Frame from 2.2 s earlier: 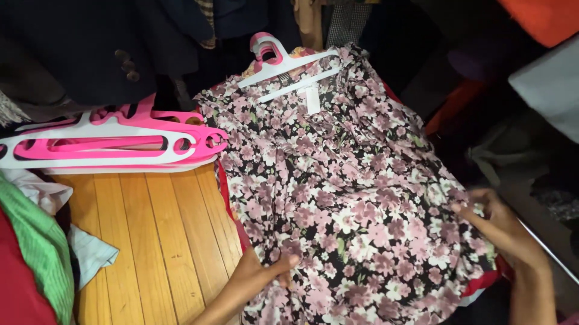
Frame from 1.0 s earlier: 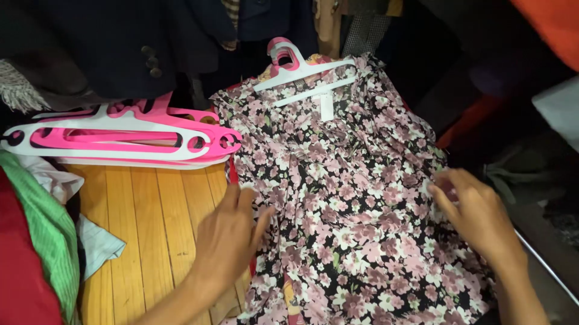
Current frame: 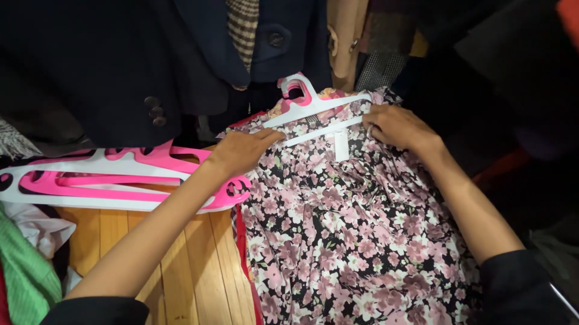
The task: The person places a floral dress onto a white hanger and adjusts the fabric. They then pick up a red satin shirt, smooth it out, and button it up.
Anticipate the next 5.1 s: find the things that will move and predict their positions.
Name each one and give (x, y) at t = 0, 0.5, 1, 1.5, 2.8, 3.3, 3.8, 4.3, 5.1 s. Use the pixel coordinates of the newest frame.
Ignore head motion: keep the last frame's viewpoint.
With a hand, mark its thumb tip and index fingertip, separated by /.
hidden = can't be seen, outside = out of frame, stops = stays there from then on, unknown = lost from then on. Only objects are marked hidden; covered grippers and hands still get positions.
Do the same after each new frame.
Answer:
pink and black floral dress: (357, 226) (351, 220) (356, 219) (361, 230) (369, 264) (375, 264) (378, 247) stops
left hand: (248, 154)/(279, 140) (236, 117)/(244, 110) (257, 132)/(255, 113) (300, 233)/(297, 222) (213, 291)/(238, 284) outside/(355, 280) (252, 240)/(278, 209) (306, 247)/(286, 203) (288, 253)/(276, 222)
right hand: (370, 130)/(367, 128) (374, 93)/(376, 88) (370, 110)/(380, 88) (360, 197)/(359, 175) outside/(282, 322) (364, 254)/(327, 254) (347, 271)/(342, 266) (357, 262)/(370, 222) (362, 255)/(351, 232)

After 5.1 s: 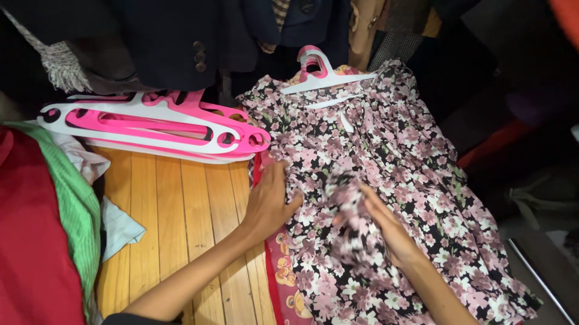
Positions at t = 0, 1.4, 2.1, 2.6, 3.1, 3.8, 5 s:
pink and black floral dress: (380, 197) (368, 201) (363, 192) (366, 196) (266, 194) stops
left hand: (299, 198)/(290, 170) (289, 138)/(287, 130) (290, 127)/(283, 116) (292, 124)/(288, 118) (263, 179)/(255, 155) (108, 263)/(82, 238) (12, 281)/(12, 271)
right hand: (366, 195)/(356, 183) (376, 147)/(379, 137) (352, 122)/(361, 96) (357, 121)/(363, 101) (327, 141)/(325, 125) (187, 231)/(177, 211) (29, 267)/(55, 253)

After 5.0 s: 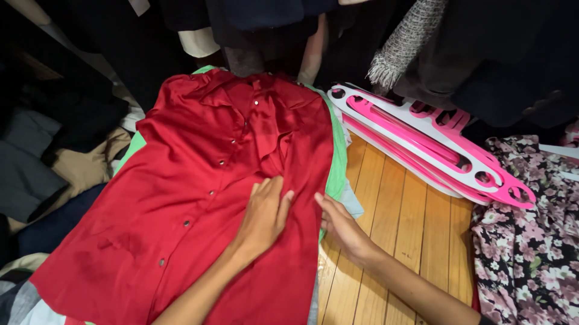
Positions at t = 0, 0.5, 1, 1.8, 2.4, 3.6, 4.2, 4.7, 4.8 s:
red satin shirt: (208, 199) (234, 212) (272, 216) (373, 258) (377, 261) (393, 256) (395, 264) (394, 273) (393, 273)
left hand: (291, 196)/(287, 188) (331, 245)/(321, 239) (311, 242)/(319, 236) outside/(390, 319) (327, 198)/(321, 169) (323, 193)/(311, 168) (344, 221)/(361, 187) (336, 222)/(339, 191) (337, 223)/(346, 188)
right hand: (318, 195)/(311, 190) (320, 202)/(317, 204) (349, 197)/(343, 198) (477, 245)/(476, 249) (437, 307)/(452, 256) (465, 266)/(469, 242) (450, 297)/(451, 249) (485, 311)/(479, 304) (497, 292)/(491, 275)

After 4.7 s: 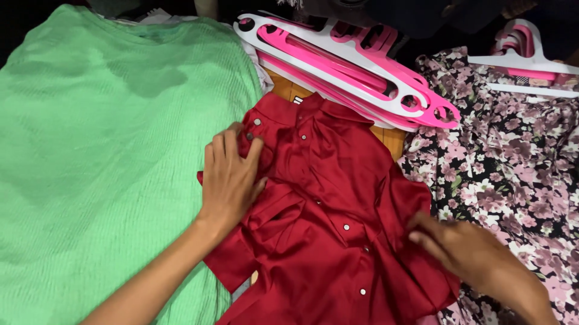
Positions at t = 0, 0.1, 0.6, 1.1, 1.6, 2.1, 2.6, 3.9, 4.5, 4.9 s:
red satin shirt: (326, 221) (325, 221) (326, 221) (320, 209) stops
left hand: (263, 179)/(254, 144) (264, 180)/(263, 140) (257, 184)/(267, 187) (252, 154)/(265, 132) (300, 217)/(313, 213) (293, 213)/(285, 188) (295, 203)/(277, 210) (309, 185)/(309, 176) (312, 175)/(309, 178) (312, 176)/(309, 180)
right hand: (414, 240)/(412, 233) (423, 220)/(420, 204) (361, 186)/(360, 178) (366, 171)/(372, 149) (338, 213)/(324, 172) (360, 182)/(364, 146) (362, 191)/(370, 159) (322, 178)/(321, 176) stops

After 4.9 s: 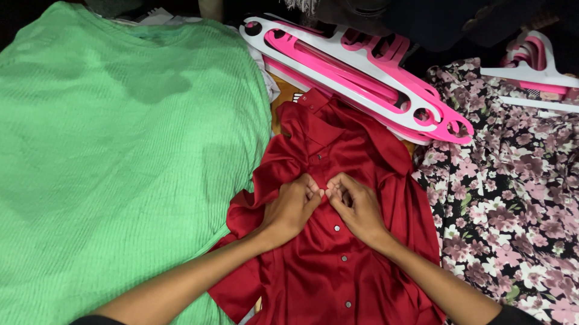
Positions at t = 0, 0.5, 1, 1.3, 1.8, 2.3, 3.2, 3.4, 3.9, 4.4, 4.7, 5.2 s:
red satin shirt: (332, 226) (332, 226) (332, 225) (332, 225) (330, 225) (330, 224) (329, 215) (331, 209) (328, 212) (329, 218) stops
left hand: (320, 193)/(316, 195) (319, 194)/(316, 198) (316, 198)/(317, 199) (316, 194)/(319, 196) (315, 198)/(317, 200) (315, 195)/(316, 195) (291, 171)/(307, 140) (291, 181)/(301, 147) (293, 186)/(302, 162) (319, 204)/(327, 187) (323, 199)/(330, 184) (327, 192)/(327, 193)
right hand: (329, 193)/(330, 192) (329, 193)/(330, 192) (329, 193)/(329, 194) (330, 192)/(330, 190) (325, 194)/(322, 199) (323, 194)/(320, 195) (338, 195)/(328, 163) (339, 184)/(332, 152) (342, 173)/(335, 146) (345, 183)/(349, 178) (341, 189)/(342, 186) (338, 193)/(335, 192)

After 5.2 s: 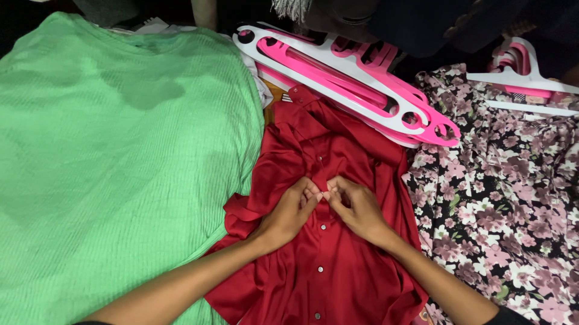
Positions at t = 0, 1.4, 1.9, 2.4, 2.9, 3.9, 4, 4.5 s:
left hand: (319, 195)/(320, 196) (317, 197)/(317, 190) (304, 185)/(304, 188) (301, 184)/(307, 181) (311, 190)/(308, 185) (321, 191)/(325, 196) stops
right hand: (330, 196)/(327, 195) (327, 194)/(325, 194) (319, 246)/(329, 209) (361, 232)/(360, 182) (328, 193)/(334, 170) (327, 196)/(338, 203) (326, 200)/(338, 205) (321, 201)/(329, 189)

